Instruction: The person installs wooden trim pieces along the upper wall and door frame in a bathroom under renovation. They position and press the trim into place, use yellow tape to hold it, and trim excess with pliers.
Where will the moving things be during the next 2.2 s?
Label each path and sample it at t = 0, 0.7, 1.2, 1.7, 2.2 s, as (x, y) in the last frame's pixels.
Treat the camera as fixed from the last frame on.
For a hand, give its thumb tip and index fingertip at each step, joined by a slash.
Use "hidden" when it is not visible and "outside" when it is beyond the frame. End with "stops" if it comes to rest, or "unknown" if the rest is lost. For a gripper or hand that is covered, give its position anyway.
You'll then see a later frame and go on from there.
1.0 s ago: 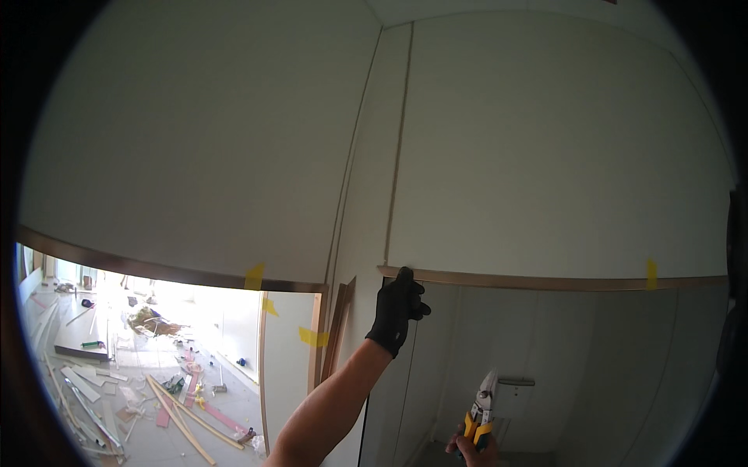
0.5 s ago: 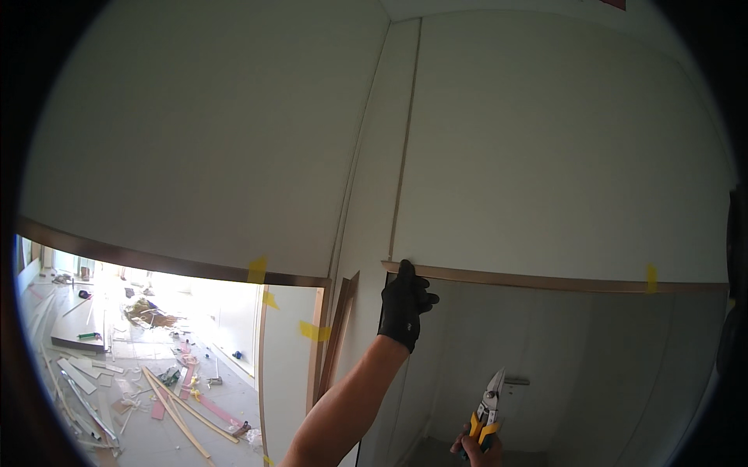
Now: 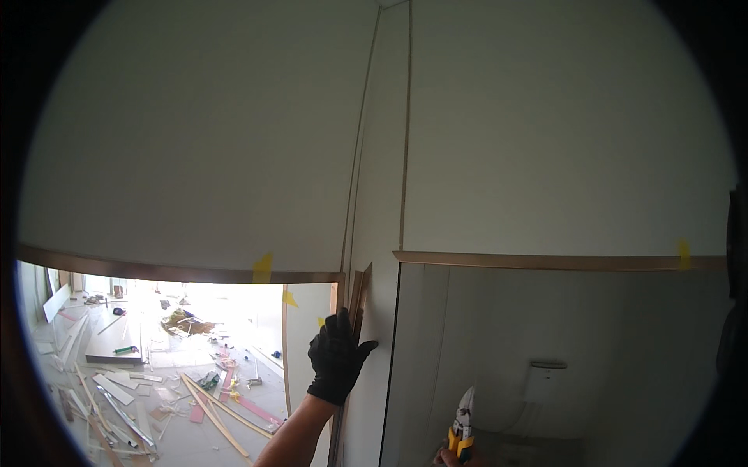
yellow-handled snips: (462, 428) (382, 450) (381, 450) (386, 446) (387, 440)
long bronze trim strip with mitered end: (340, 411) (374, 371) (385, 395) stops
left hand: (371, 338)/(344, 311) (376, 314)/(375, 300) (393, 330)/(383, 316) (395, 331)/(386, 303) (399, 326)/(386, 291)
right hand: (442, 454)/(444, 454) outside/(385, 456) outside/(388, 457) outside/(393, 454) (383, 460)/(391, 447)

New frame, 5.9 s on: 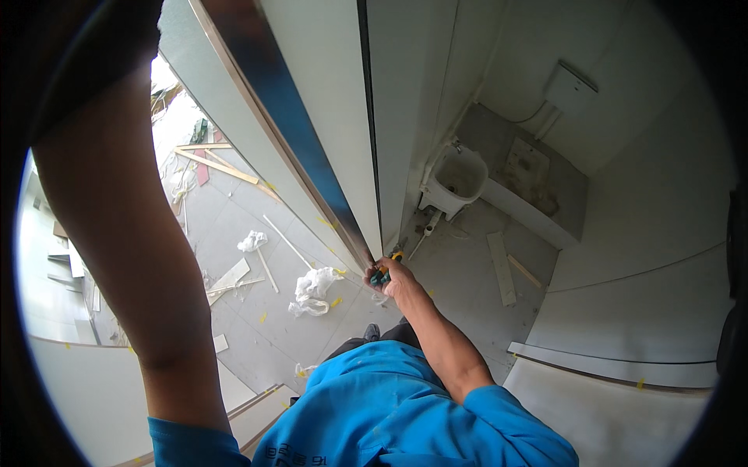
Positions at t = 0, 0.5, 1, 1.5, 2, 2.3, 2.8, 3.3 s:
long bronze trim strip with mitered end: (310, 158) (350, 150) (336, 113) (337, 54) (330, 43) (329, 41) (332, 48) (321, 94)
right hand: (376, 262)/(374, 264) (380, 256)/(379, 259) (380, 251)/(375, 252) (380, 221)/(373, 223) (384, 214)/(376, 216) (386, 209)/(377, 212) (387, 209)/(377, 213) (383, 244)/(374, 249)

